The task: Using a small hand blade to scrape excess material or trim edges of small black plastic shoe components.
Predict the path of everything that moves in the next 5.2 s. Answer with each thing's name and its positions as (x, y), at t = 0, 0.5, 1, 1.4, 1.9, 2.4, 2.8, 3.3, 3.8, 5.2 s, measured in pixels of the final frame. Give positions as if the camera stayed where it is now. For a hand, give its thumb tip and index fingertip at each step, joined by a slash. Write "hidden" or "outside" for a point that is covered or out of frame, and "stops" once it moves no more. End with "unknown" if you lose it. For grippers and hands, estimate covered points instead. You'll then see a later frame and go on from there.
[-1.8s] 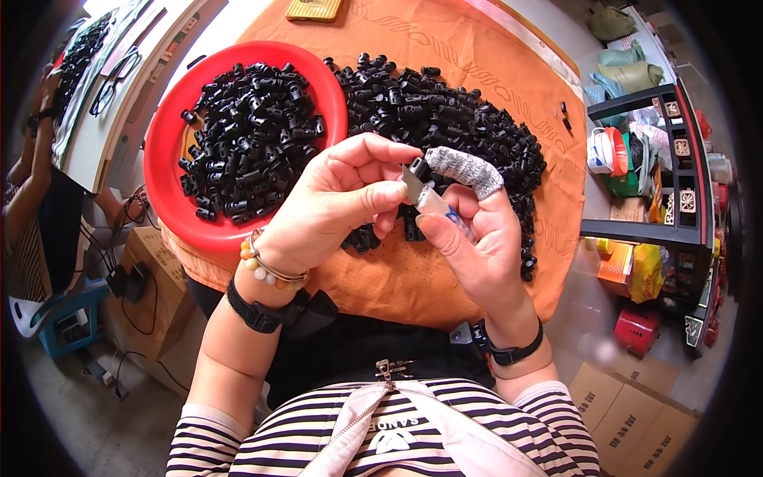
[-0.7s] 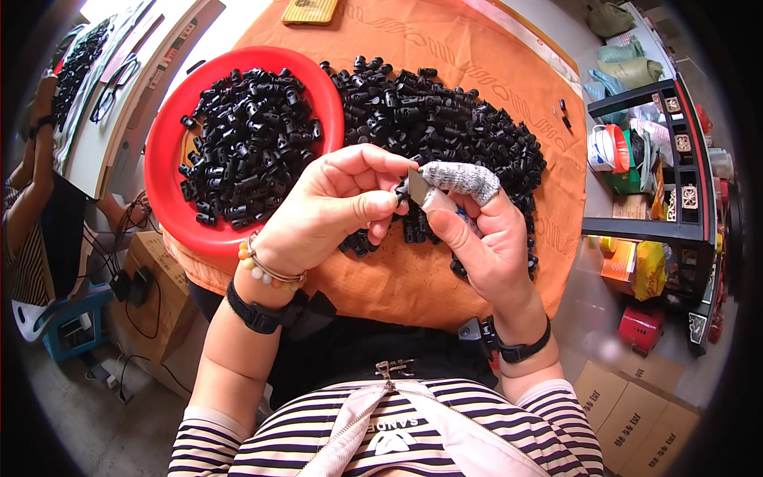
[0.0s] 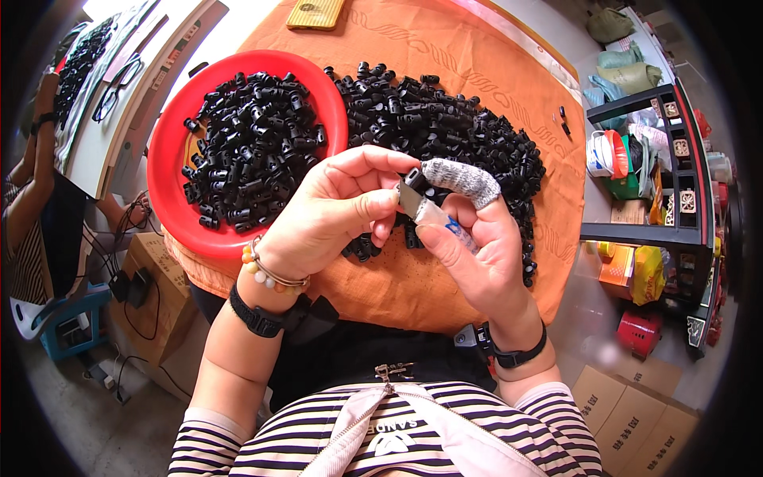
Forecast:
small hand blade with wrapped handle: (429, 213) (432, 214) (446, 171) (464, 152) (461, 167) (447, 224) (436, 221) (479, 195) (432, 198) (408, 215)
small black plastic component: hidden hidden hidden hidden hidden hidden hidden (440, 197) (389, 176) (393, 180)
left hand: (397, 195)/(415, 165) (398, 196)/(416, 168) (406, 203)/(422, 172) (398, 187)/(419, 159) (383, 174)/(414, 146) (228, 121)/(238, 96) (308, 129)/(321, 116) (396, 179)/(404, 169) (374, 155)/(402, 154) (376, 167)/(385, 168)
right hand: (425, 231)/(433, 176) (434, 224)/(435, 176) (442, 190)/(447, 139) (460, 165)/(457, 129) (459, 175)/(445, 145) (430, 242)/(447, 192) (432, 232)/(441, 186) (445, 212)/(472, 154) (434, 217)/(450, 150) (404, 226)/(411, 185)

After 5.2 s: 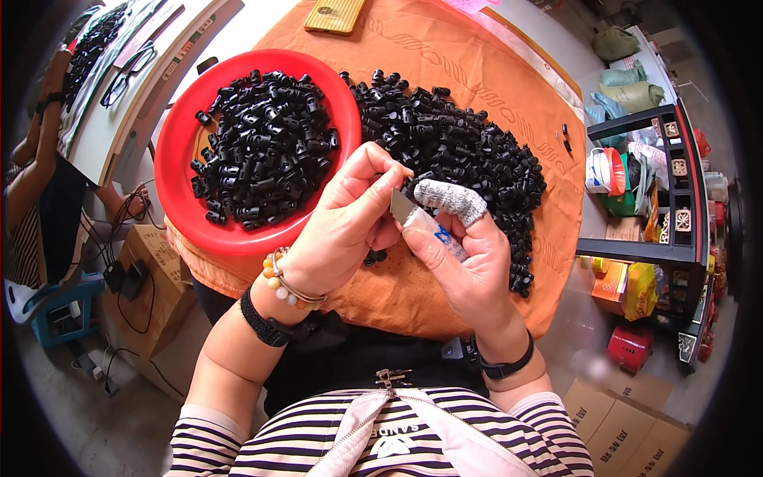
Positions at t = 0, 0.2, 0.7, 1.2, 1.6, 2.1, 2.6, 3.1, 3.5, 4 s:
small hand blade with wrapped handle: (420, 222) (420, 221) (423, 222) (424, 220) (425, 218) (423, 220) (422, 220) (458, 188) (457, 175) (430, 216)
small black plastic component: (407, 187) (407, 187) (408, 187) (407, 187) (407, 184) (406, 185) (404, 186) (402, 189) (427, 208) (422, 182)
left hand: (390, 173)/(399, 175) (391, 176)/(400, 177) (392, 172)/(401, 177) (396, 166)/(399, 179) (396, 168)/(399, 178) (394, 169)/(401, 177) (394, 166)/(398, 177) (394, 169)/(404, 178) (423, 178)/(429, 193) (406, 166)/(413, 175)

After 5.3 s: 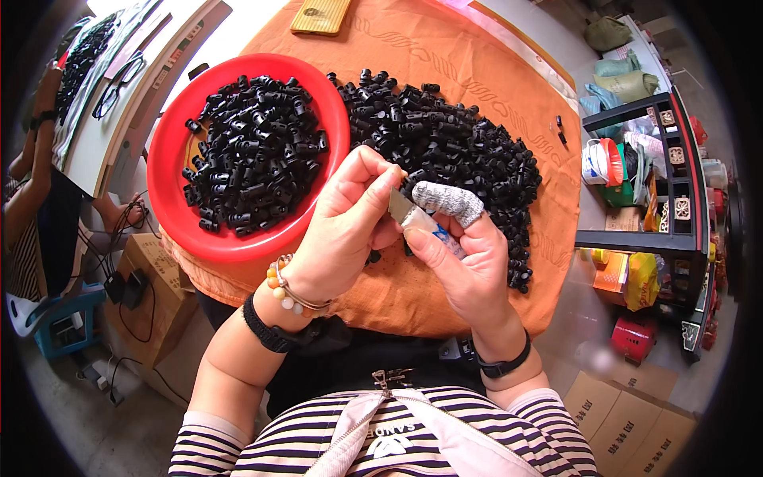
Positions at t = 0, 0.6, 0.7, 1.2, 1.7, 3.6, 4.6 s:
small hand blade with wrapped handle: (418, 221) (444, 172) (432, 165) (457, 197) (417, 240) (417, 229) (415, 222)
small black plastic component: (405, 186) (403, 191) (400, 200) (305, 115) hidden hidden hidden
left hand: (392, 169)/(389, 181) (391, 167)/(393, 181) (392, 171)/(395, 183) (288, 118)/(299, 113) (262, 120)/(278, 103) (390, 178)/(403, 177) (388, 171)/(395, 179)
right hand: (416, 235)/(420, 191) (435, 190)/(449, 140) (413, 190)/(435, 137) (432, 212)/(455, 160) (408, 253)/(426, 206) (410, 247)/(431, 187) (406, 241)/(419, 196)

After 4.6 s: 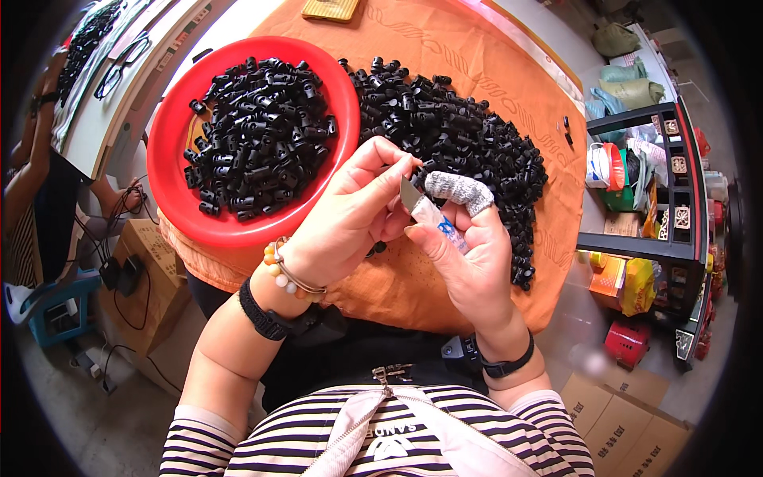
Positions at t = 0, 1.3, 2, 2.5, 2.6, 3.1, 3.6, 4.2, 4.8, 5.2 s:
small hand blade with wrapped handle: (427, 212) (426, 213) (432, 212) (448, 180) (441, 177) (478, 184) (438, 243) (471, 214) (462, 189) (436, 208)
small black plastic component: (418, 176) (415, 177) (413, 181) (420, 194) (419, 203) (348, 135) hidden hidden hidden hidden
small black plastic component: hidden hidden hidden hidden hidden hidden hidden (441, 224) (412, 197) (405, 178)
left hand: (402, 158)/(408, 167) (400, 160)/(401, 167) (403, 161)/(406, 169) (411, 178)/(417, 178) (414, 175)/(417, 185) (333, 121)/(350, 120) (285, 109)/(304, 86) (403, 175)/(413, 177) (407, 180)/(419, 175) (393, 160)/(422, 163)
right hand: (417, 231)/(432, 185) (418, 227)/(428, 184) (427, 227)/(430, 188) (443, 194)/(457, 143) (427, 193)/(444, 145) (458, 202)/(486, 150) (444, 252)/(441, 210) (455, 236)/(485, 157) (443, 211)/(475, 140) (441, 230)/(444, 169)

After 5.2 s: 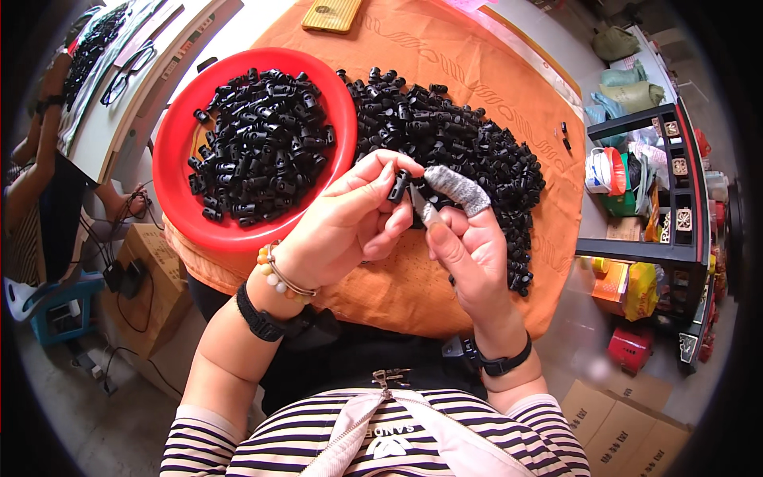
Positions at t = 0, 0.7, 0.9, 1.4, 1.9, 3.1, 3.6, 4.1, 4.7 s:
right hand: (434, 235)/(438, 177) (413, 233)/(421, 189) (413, 233)/(422, 188) (417, 236)/(419, 191) (416, 237)/(416, 196) (414, 241)/(416, 193) (417, 239)/(419, 192) (415, 244)/(419, 194) (416, 237)/(417, 195)

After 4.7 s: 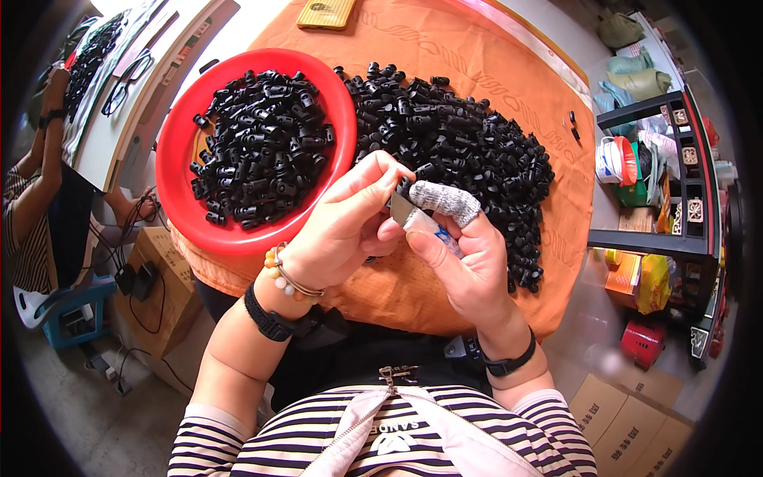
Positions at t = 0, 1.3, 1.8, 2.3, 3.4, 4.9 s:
small hand blade with wrapped handle: (420, 222) (473, 184) (456, 249) (465, 245) (460, 185) (417, 213)
small black plastic component: (403, 187) (366, 162) hidden hidden hidden hidden
small black plastic component: hidden hidden hidden (443, 244) (419, 212) (405, 182)
left hand: (389, 173)/(407, 181) (348, 144)/(374, 141) (223, 118)/(237, 78) (347, 142)/(367, 141) (411, 192)/(421, 195) (384, 165)/(402, 169)
right hand: (418, 236)/(418, 193) (452, 202)/(468, 149) (448, 258)/(464, 211) (449, 254)/(468, 206) (433, 203)/(454, 146) (412, 230)/(423, 177)

